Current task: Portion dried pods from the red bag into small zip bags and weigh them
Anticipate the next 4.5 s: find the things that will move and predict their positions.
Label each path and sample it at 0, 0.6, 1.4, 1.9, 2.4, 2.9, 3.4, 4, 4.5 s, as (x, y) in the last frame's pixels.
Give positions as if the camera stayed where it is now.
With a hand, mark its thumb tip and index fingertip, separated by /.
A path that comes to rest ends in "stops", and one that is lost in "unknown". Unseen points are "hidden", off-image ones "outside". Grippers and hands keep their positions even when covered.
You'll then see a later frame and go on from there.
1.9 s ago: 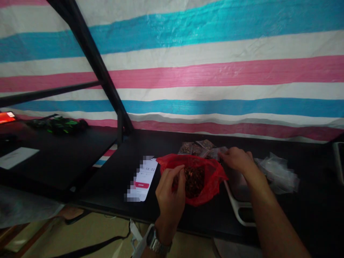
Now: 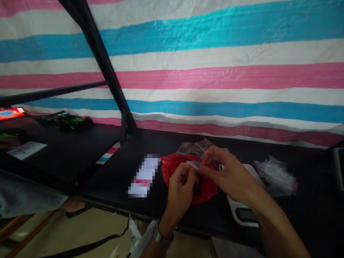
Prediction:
small clear zip bag: (195, 167) (185, 166) (182, 164) (183, 165) (184, 169) (189, 165) (185, 162) (183, 163) (185, 162)
left hand: (197, 167)/(195, 175) (185, 167)/(184, 176) (182, 164)/(186, 163) (183, 164)/(187, 162) (181, 164)/(186, 162) (188, 168)/(192, 164) (184, 166)/(189, 160) (181, 165)/(186, 162) (182, 164)/(186, 161)
right hand: (201, 166)/(204, 164) (200, 154)/(199, 150) (192, 158)/(189, 152) (199, 158)/(193, 152) (198, 163)/(188, 156) (200, 156)/(196, 146) (199, 165)/(191, 165) (197, 165)/(193, 167) (200, 163)/(194, 163)

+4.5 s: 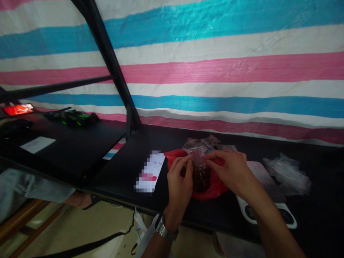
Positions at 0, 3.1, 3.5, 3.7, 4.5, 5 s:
small clear zip bag: (227, 148) (228, 141) (204, 157) (204, 161) (203, 164) (205, 173)
left hand: (189, 160)/(193, 157) (204, 172)/(202, 162) (202, 164)/(197, 156) (200, 166)/(196, 155) (204, 168)/(203, 174) (202, 166)/(202, 173)
right hand: (208, 160)/(201, 159) (236, 141)/(236, 134) (216, 153)/(212, 145) (213, 156)/(208, 160) (204, 175)/(205, 181) (203, 174)/(205, 181)

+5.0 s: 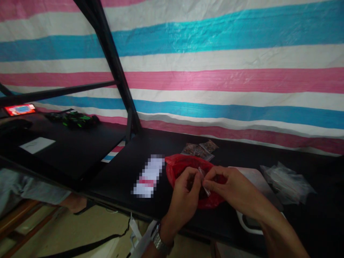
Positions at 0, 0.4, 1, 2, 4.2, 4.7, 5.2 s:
small clear zip bag: (204, 180) (204, 177) (200, 165) (197, 166) (272, 174) hidden hidden
left hand: (201, 172)/(201, 180) (197, 178)/(199, 183) (181, 166)/(185, 162) (188, 165)/(191, 165) (181, 168)/(186, 168) (183, 170)/(188, 170) (175, 171)/(181, 170)
right hand: (202, 181)/(203, 187) (209, 169)/(209, 176) (210, 162)/(209, 159) (207, 169)/(202, 164) (276, 173)/(276, 176) (231, 154)/(228, 154) (212, 155)/(212, 153)

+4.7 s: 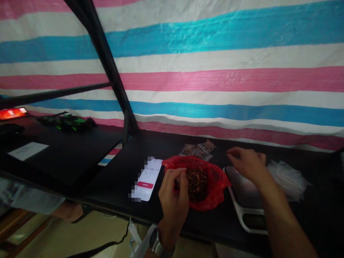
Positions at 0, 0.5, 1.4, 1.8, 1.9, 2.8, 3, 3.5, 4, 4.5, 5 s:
small clear zip bag: (201, 153) (198, 152) (202, 175) (204, 172) (202, 171) (187, 161) (187, 161) (189, 162) (189, 163) (198, 157) hidden
left hand: (181, 172)/(187, 172) (174, 174)/(180, 172) (205, 169)/(200, 169) (201, 169)/(197, 175) (198, 168)/(195, 175) (173, 171)/(163, 161) (173, 169)/(164, 164) (171, 173)/(165, 167) (190, 193)/(200, 193) (184, 195)/(195, 196) (178, 189)/(185, 189)
right hand: (229, 153)/(226, 154) (211, 155)/(210, 153) (202, 171)/(203, 166) (207, 166)/(208, 165) (207, 164)/(208, 163) (193, 158)/(192, 154) (192, 157)/(192, 154) (193, 155)/(191, 155) (196, 154)/(194, 153) (205, 147)/(204, 146) unknown

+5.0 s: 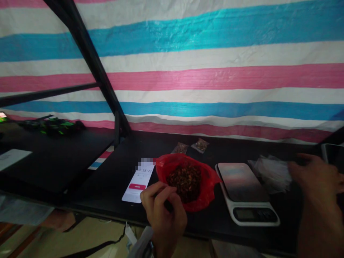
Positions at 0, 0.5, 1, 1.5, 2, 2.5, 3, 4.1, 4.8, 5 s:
small clear zip bag: (200, 145) (200, 145) (197, 146) (195, 146) (197, 145) (206, 135) (187, 150) (183, 155) (184, 155) (188, 158)
left hand: (169, 189)/(175, 189) (177, 189)/(184, 189) (172, 194)/(183, 194) (173, 206)/(185, 190) (166, 201)/(175, 197) (179, 203)/(191, 192) (200, 152)/(193, 158) (190, 160)/(188, 167) (192, 164)/(191, 171) (194, 164)/(190, 172)

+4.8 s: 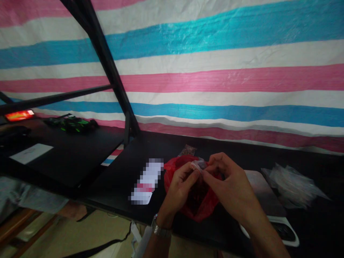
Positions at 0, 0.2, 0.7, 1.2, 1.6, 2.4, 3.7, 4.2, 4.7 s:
small clear zip bag: (198, 166) (203, 170) (195, 165) (192, 164) (189, 167) (190, 175) (190, 169) (202, 159) (218, 158)
left hand: (201, 170)/(200, 176) (204, 170)/(199, 177) (190, 168)/(192, 169) (186, 166)/(187, 158) (186, 167)/(187, 162) (187, 167)/(190, 161) (187, 167)/(194, 162) (185, 166)/(187, 158) (146, 161)/(148, 160)
right hand: (203, 171)/(208, 167) (211, 164)/(217, 164) (205, 158)/(204, 152) (198, 164)/(198, 161) (196, 167)/(193, 169) (199, 166)/(198, 170) (198, 168)/(195, 159) (210, 160)/(212, 150) (222, 152)/(227, 145)

